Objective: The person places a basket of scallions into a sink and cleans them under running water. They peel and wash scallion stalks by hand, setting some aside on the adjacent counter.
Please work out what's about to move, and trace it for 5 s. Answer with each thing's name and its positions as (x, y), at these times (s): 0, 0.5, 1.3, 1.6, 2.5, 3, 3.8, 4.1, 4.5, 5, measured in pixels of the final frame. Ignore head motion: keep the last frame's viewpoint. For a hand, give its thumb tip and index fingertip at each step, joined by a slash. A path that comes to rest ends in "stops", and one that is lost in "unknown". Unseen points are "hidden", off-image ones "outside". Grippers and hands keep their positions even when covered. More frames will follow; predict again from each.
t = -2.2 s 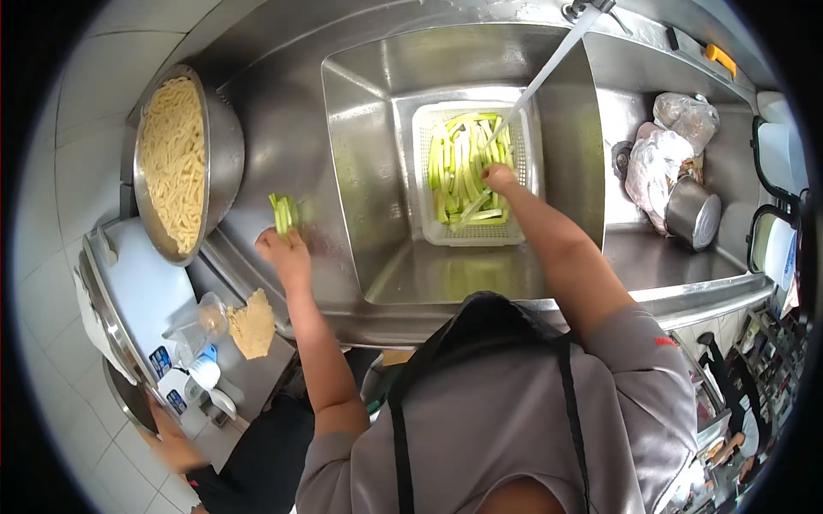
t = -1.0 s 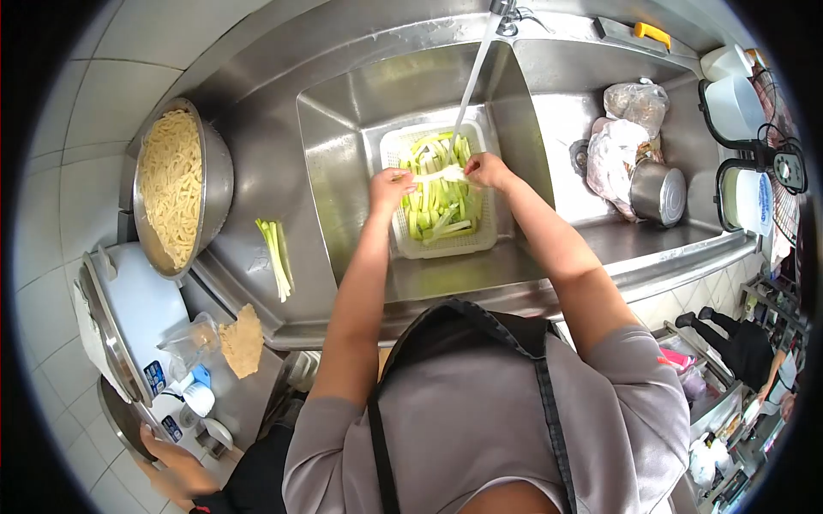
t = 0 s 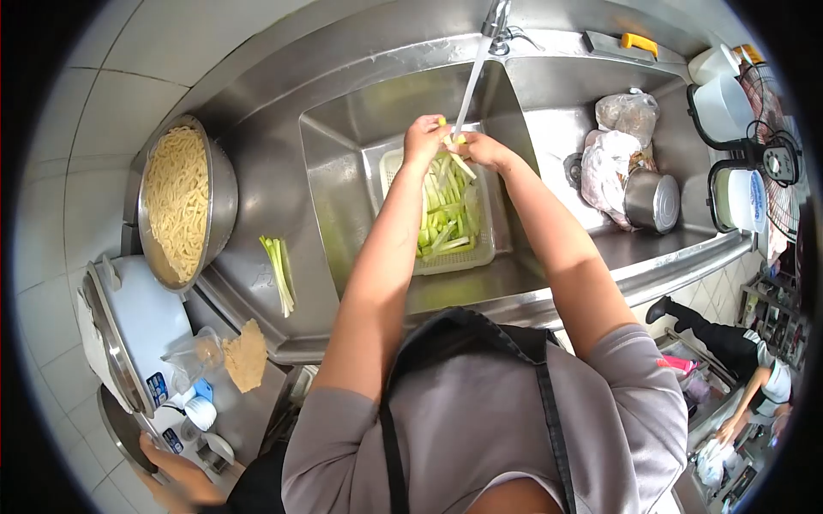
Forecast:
green and white scallion stalk: (455, 153) (457, 147) (438, 161) (365, 196) (285, 274) stops
long white scallion stalk: hidden hidden hidden hidden (423, 193) (452, 159) (446, 155) (429, 166) (442, 159) (442, 183)
left hand: (449, 126)/(443, 117) (454, 147)/(465, 154) (440, 169)/(438, 168) (368, 211)/(362, 200) (327, 218)/(314, 207) (457, 152)/(468, 154) (429, 130)/(449, 132) (417, 145)/(426, 140) (441, 146)/(448, 146) (438, 158)/(445, 155)
right hand: (447, 148)/(444, 146) (459, 126)/(457, 122) (455, 125)/(450, 123) (459, 165)/(458, 162) (433, 207)/(434, 203) (459, 156)/(463, 157) (449, 152)/(448, 160) (450, 147)/(448, 149) (442, 139)/(443, 137) (436, 150)/(443, 152)

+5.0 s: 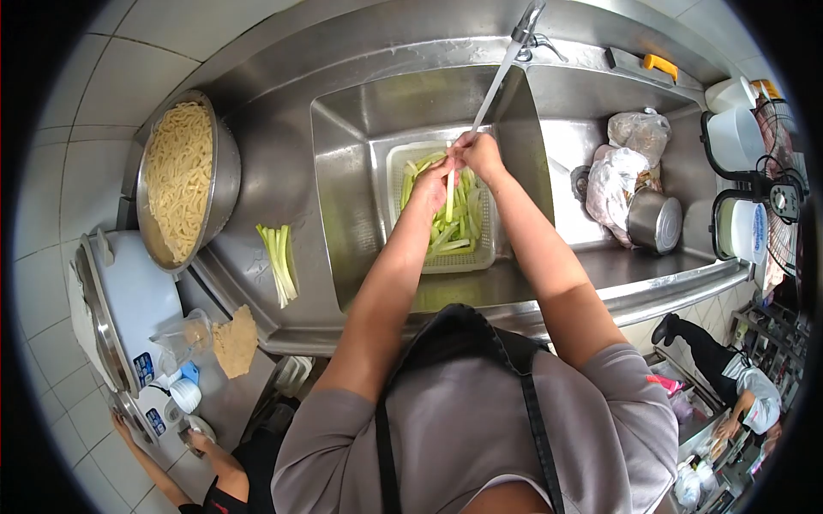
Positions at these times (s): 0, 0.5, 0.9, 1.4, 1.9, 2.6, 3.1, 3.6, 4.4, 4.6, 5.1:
long white scallion stalk: (451, 184) (439, 186) (431, 178) (427, 174) (423, 171) (419, 169) (418, 170) (420, 170) (433, 161) stops
left hand: (450, 158)/(457, 156) (442, 165)/(449, 161) (430, 156)/(440, 154) (416, 148)/(429, 147) (416, 143)/(428, 139) (405, 141)/(417, 132) (409, 143)/(416, 133) (410, 143)/(418, 132) (409, 128)/(425, 124) (417, 130)/(426, 127) (420, 133)/(424, 129)
right hand: (448, 149)/(456, 152) (440, 158)/(447, 151) (433, 149)/(439, 147) (431, 154)/(430, 155) (424, 135)/(425, 147) (418, 137)/(419, 152) (419, 142)/(417, 151) (418, 142)/(418, 148) (433, 152)/(440, 149) stops

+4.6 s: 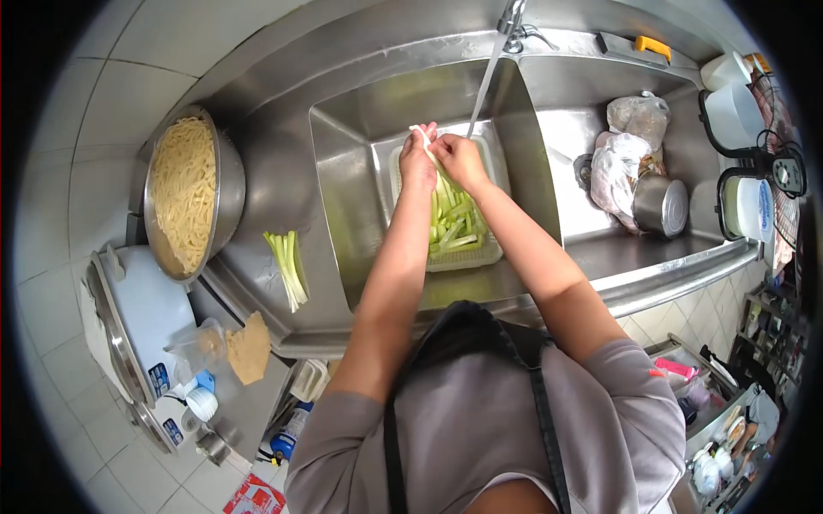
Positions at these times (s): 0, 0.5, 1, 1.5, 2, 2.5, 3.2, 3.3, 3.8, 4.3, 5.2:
long white scallion stalk: (433, 161) (432, 163) (438, 148) (434, 162) (425, 168) (417, 171) (372, 149) (366, 148) (477, 141) (451, 154) (309, 257)
thin translucent scallion peel: hidden hidden hidden hidden (452, 171) (443, 201) (459, 203) (457, 210) stops
left hand: (414, 129)/(423, 125) (417, 132)/(421, 127) (434, 139)/(435, 137) (433, 157)/(431, 153) (392, 148)/(399, 147) (386, 148)/(390, 145) (344, 136)/(350, 133) (344, 132)/(350, 129) (485, 118)/(489, 117) (459, 169)/(458, 182) (293, 275)/(277, 268)
right hand: (430, 148)/(438, 146) (430, 151)/(434, 150) (442, 137)/(443, 140) (445, 155)/(446, 152) (457, 162)/(457, 160) (424, 170)/(428, 158) (468, 206)/(469, 204) (468, 211)/(470, 209) (475, 112)/(475, 109) (462, 119)/(457, 117) (465, 251)/(463, 244)

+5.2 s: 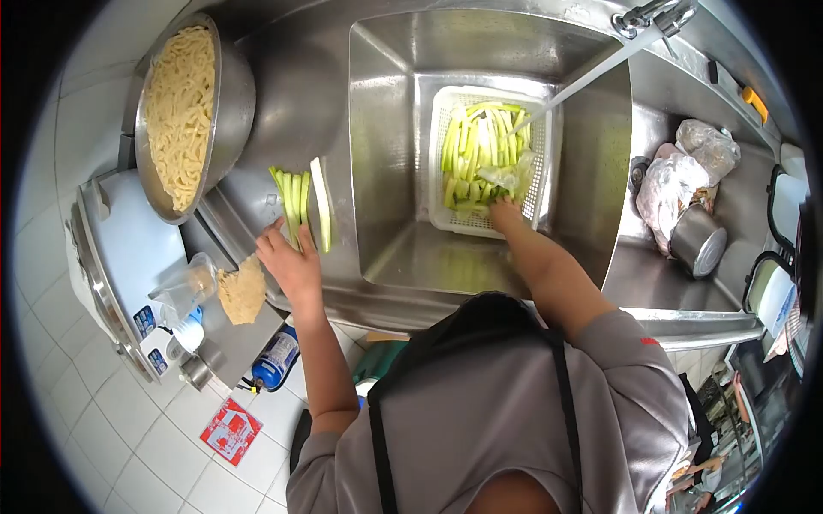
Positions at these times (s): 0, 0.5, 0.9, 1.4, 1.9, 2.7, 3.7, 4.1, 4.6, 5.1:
green and white scallion stalk: hidden (485, 183) (483, 157) (557, 109) (527, 117) (503, 120) (456, 131) (505, 130) (551, 123) (532, 116)
left hand: (301, 231)/(283, 221) (478, 218)/(462, 227) (485, 142)/(489, 144) (563, 97)/(565, 120) (508, 112)/(513, 106) (486, 107)/(490, 110) (440, 120)/(434, 111) (496, 109)/(495, 98) (563, 87)/(572, 96) (508, 137)/(514, 135)
right hand: (496, 219)/(494, 210) (498, 207)/(493, 200) (521, 175)/(525, 159) (569, 86)/(563, 82) (555, 111)/(554, 100) (517, 119)/(516, 117) (544, 141)/(535, 142) (532, 102)/(535, 103) (569, 96)/(565, 91) (559, 89)/(558, 86)

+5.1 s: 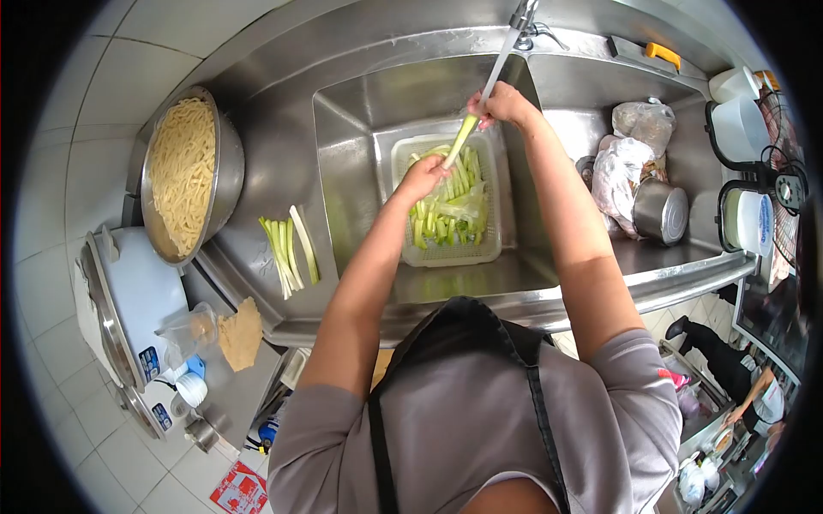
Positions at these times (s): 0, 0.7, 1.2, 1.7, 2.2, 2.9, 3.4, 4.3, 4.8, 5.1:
green and white scallion stalk: (460, 139) (476, 118) (483, 113) (442, 153) (315, 224) (290, 250) stops
pair of pale scallion stalks: hidden hidden hidden hidden hidden (446, 179) (476, 145) (470, 133) (382, 192) (267, 238)
left hand: (446, 162)/(452, 160) (467, 167)/(464, 167) (489, 121)/(491, 116) (446, 169)/(441, 168) (322, 235)/(313, 232) (417, 162)/(414, 158) (463, 133)/(464, 128) (462, 150)/(471, 158) (371, 211)/(363, 215) (267, 255)/(265, 260)
right hand: (472, 109)/(472, 108) (496, 76)/(498, 77) (495, 82)/(494, 83) (451, 124)/(450, 124) (432, 218)/(426, 212) (440, 173)/(434, 173) (478, 122)/(472, 119) (468, 101)/(464, 98) (431, 235)/(429, 231) (412, 244)/(412, 236)

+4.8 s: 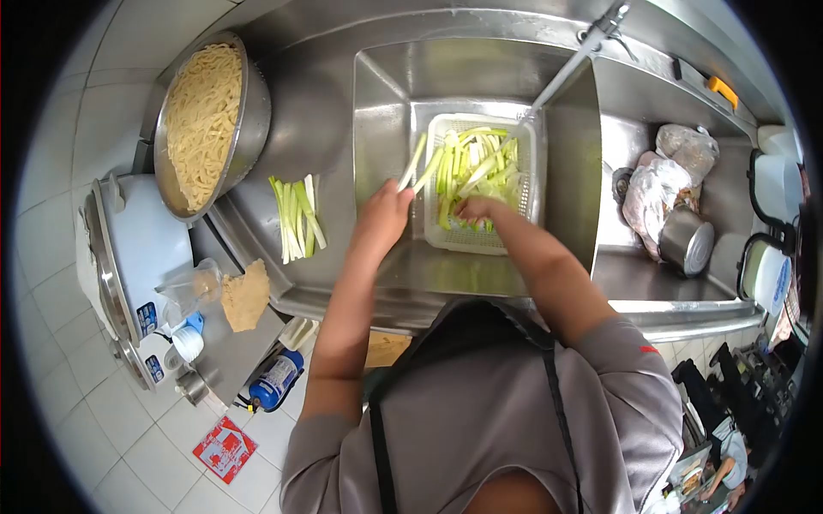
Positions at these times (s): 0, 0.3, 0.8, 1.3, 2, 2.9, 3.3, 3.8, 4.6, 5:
pair of pale scallion stalks: (419, 168) (285, 200) (291, 215) stops
green and white scallion stalk: hidden hidden (471, 191) (539, 117) (531, 111) (314, 200) (315, 209) stops
green and white scallion stalk: hidden hidden hidden hidden hidden hidden (476, 178) (529, 116) (507, 128) (399, 144)
left hand: (409, 190)/(398, 193) (286, 222)/(282, 226) (349, 185)/(341, 175) (538, 108)/(538, 99) (496, 153)/(495, 164) (314, 208)/(303, 200) (382, 176)/(381, 168) (528, 101)/(545, 107) (506, 119)/(515, 119) (397, 156)/(393, 146)
right hand: (458, 218)/(456, 214) (436, 224)/(437, 215) (498, 186)/(492, 182) (544, 97)/(538, 96) (549, 75)/(546, 75) (446, 232)/(450, 223) (498, 184)/(490, 172) (531, 116)/(534, 113) (531, 159)/(537, 151) (487, 132)/(490, 136)

